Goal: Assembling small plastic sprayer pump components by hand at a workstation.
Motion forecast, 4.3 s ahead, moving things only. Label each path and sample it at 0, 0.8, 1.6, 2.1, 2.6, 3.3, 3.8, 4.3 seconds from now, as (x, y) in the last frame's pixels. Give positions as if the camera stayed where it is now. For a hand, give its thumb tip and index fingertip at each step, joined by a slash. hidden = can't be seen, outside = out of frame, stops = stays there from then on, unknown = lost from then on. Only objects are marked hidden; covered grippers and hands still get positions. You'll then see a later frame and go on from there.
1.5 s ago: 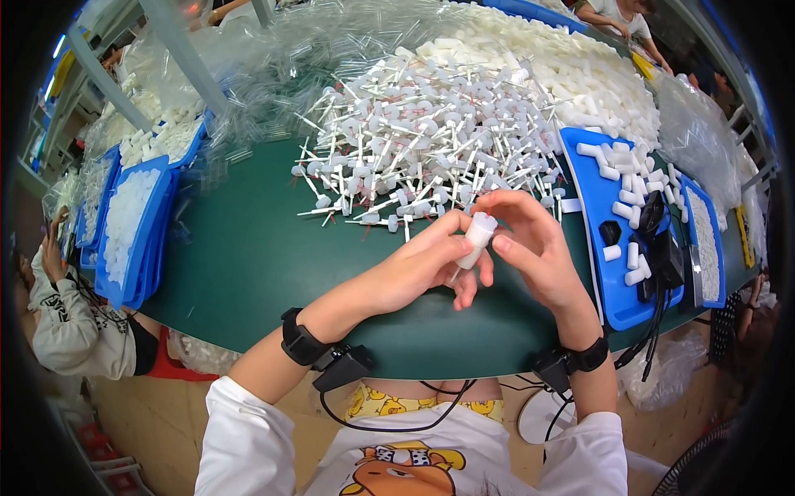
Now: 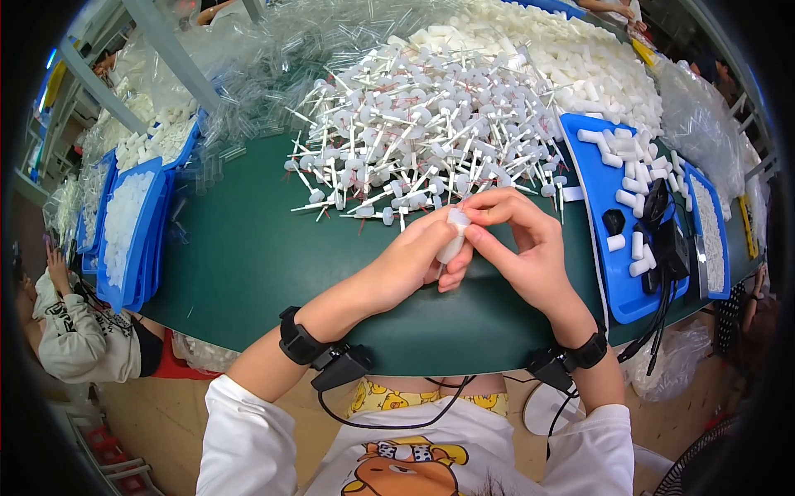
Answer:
assembled white pump cartridge: (452, 238) (447, 242) (436, 249) (437, 240) (428, 243) (461, 236) (466, 271) (465, 258)
left hand: (456, 224)/(479, 231) (451, 211)/(468, 233) (446, 216)/(463, 228) (436, 205)/(468, 216) (431, 217)/(459, 213) (477, 234)/(484, 234) (495, 301)/(490, 283) (490, 278)/(473, 276)
right hand: (473, 232)/(478, 225) (471, 237)/(473, 227) (461, 245)/(463, 236) (459, 242)/(461, 218) (449, 252)/(454, 240) (495, 203)/(460, 205) (471, 261)/(424, 242) (441, 260)/(416, 242)

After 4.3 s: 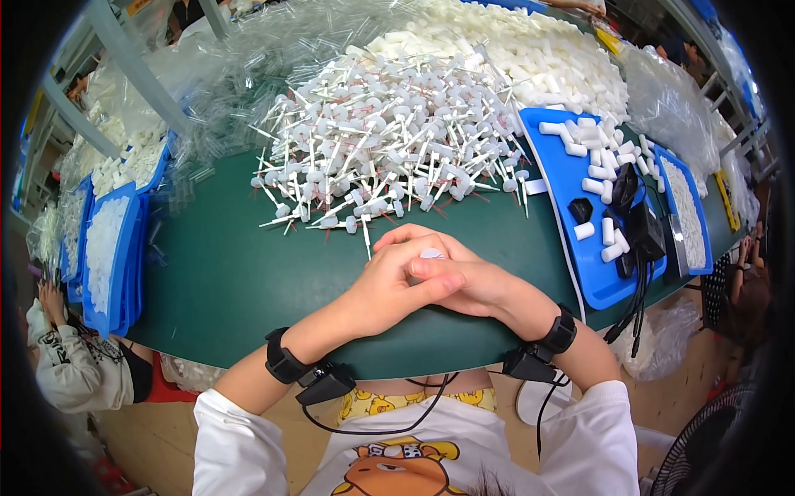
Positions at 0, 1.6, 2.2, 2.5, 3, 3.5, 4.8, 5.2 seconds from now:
left hand: (455, 277)/(439, 276) (445, 254)/(459, 259) (454, 283)/(445, 279) (452, 260)/(433, 282) (424, 231)/(450, 259) (434, 244)/(446, 255) (419, 243)/(467, 241) (458, 269)/(466, 256)
right hand: (404, 264)/(381, 248) (449, 219)/(406, 246) (421, 245)/(374, 257) (422, 259)/(374, 250) (447, 221)/(390, 240) (432, 231)/(411, 254) (440, 223)/(417, 252) (413, 262)/(372, 261)

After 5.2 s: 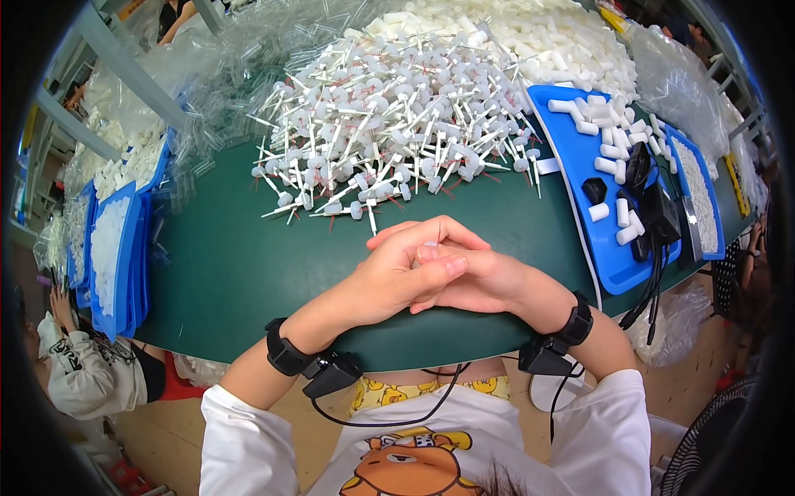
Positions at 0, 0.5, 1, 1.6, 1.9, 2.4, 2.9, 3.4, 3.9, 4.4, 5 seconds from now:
assembled white pump cartridge: (425, 254) (429, 242) (431, 248) (424, 253) (419, 247) (411, 237) (417, 245) (411, 257) (302, 423) hidden hidden
left hand: (468, 254)/(477, 240) (464, 246)/(467, 243) (437, 218)/(451, 224) (427, 209)/(443, 245) (435, 213)/(434, 251) (400, 199)/(431, 227) (416, 213)/(433, 234) (429, 207)/(436, 263) (302, 430)/(316, 422) (313, 360)/(317, 357) (455, 271)/(439, 301)
right hand: (421, 248)/(378, 248) (423, 238)/(394, 242) (464, 187)/(454, 254) (428, 218)/(429, 265) (425, 225)/(400, 242) (442, 206)/(411, 221) (439, 223)/(405, 233) (435, 243)/(389, 234) (460, 178)/(411, 203) (432, 200)/(400, 215) (591, 151)/(588, 142)

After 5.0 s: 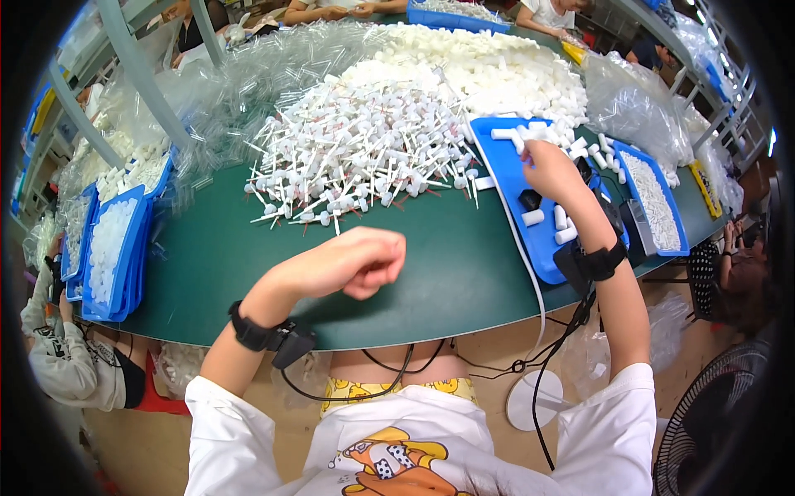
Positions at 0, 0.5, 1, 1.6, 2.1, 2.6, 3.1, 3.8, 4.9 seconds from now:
small white cylinder: (527, 154) (467, 174) (395, 221) (394, 219) (390, 215) (377, 207) (386, 215) (380, 220) (405, 198)
white stem with gray cap and red wire: hidden hidden hidden hidden (408, 167) (375, 207) (388, 205) (384, 209) (404, 180)
left hand: (394, 256)/(383, 280) (383, 229)/(396, 219) (386, 217)/(397, 222) (397, 227)/(403, 197) (392, 219)/(400, 191) (372, 203)/(382, 184) (380, 211)/(395, 200) (382, 218)/(374, 203) (244, 151)/(233, 145)
right hand: (527, 169)/(525, 162) (467, 182)/(472, 168) (421, 183)/(414, 171) (450, 133)/(454, 129) (427, 150)/(425, 139) (392, 196)/(380, 177) (395, 200)/(383, 187) (391, 199)/(382, 192) (404, 196)/(389, 182)

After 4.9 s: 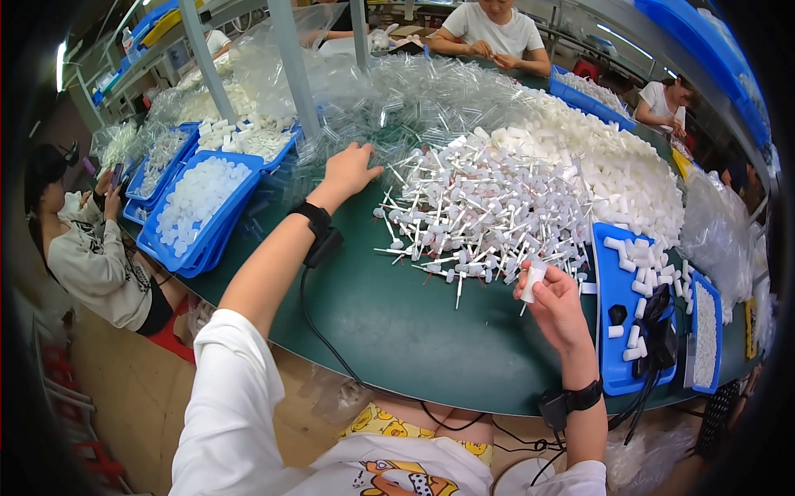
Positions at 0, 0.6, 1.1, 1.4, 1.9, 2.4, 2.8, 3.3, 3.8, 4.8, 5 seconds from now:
small white cylinder: (532, 286) (542, 280) (522, 285) (518, 287) (509, 297) (500, 306) (498, 308) (494, 314) (487, 315) (480, 318) (479, 324)
white stem with gray cap and red wire: (537, 270) (553, 271) (535, 275) (534, 281) (523, 293) (514, 300) (514, 303) (510, 305) (498, 299) (490, 305) (490, 313)
clear plastic tube: hidden hidden (489, 299) (489, 296) (494, 301) (494, 308) (496, 309) (493, 315) (487, 316) (479, 319) (478, 325)
left hand: (376, 168)/(366, 156) (481, 276)/(485, 264) (496, 302)/(495, 297) (495, 311)/(491, 304) (496, 317)/(492, 308) (492, 323)/(483, 314) (496, 321)/(485, 312) (495, 307)/(497, 321) (490, 298)/(506, 313) (490, 296)/(497, 316) (491, 303)/(497, 320)
right hand: (534, 286)/(521, 265) (546, 283)/(537, 259) (523, 290)/(521, 265) (521, 294)/(521, 266) (506, 305)/(511, 283) (498, 312)/(501, 292) (503, 312)/(505, 296) (502, 316)/(501, 298) (499, 312)/(504, 296) (502, 299)/(482, 305) (501, 310)/(479, 343)

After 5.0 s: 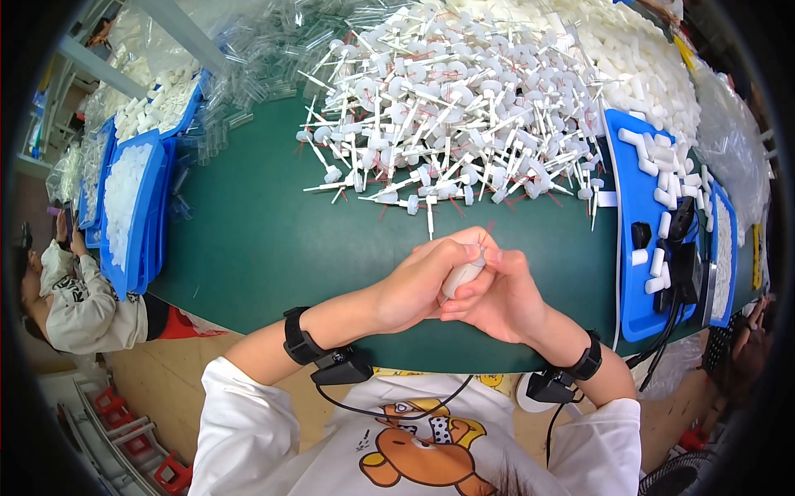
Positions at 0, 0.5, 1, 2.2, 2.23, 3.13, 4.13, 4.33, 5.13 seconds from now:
small white cylinder: (462, 275) (474, 249) (473, 278) (470, 284) (466, 277) (302, 412) hidden hidden hidden
white stem with gray cap and red wire: (477, 258) (482, 224) (488, 260) (486, 255) (486, 255) (301, 405) hidden hidden hidden
clear plastic tube: (461, 277) (473, 253) (472, 280) (469, 285) (465, 278) (302, 414) hidden hidden hidden
left hand: (476, 246)/(488, 269) (478, 232)/(492, 241) (502, 296)/(497, 286) (498, 267)/(485, 293) (493, 251)/(484, 288) (265, 437)/(350, 428) (332, 346)/(338, 349) (313, 337)/(319, 344) (363, 331)/(357, 315)
right hand: (493, 247)/(466, 300) (506, 224)/(487, 255) (484, 251)/(438, 258) (479, 259)/(444, 270) (486, 253)/(452, 273) (517, 209)/(453, 235) (505, 225)/(467, 237) (507, 223)/(469, 235) (506, 214)/(466, 227)

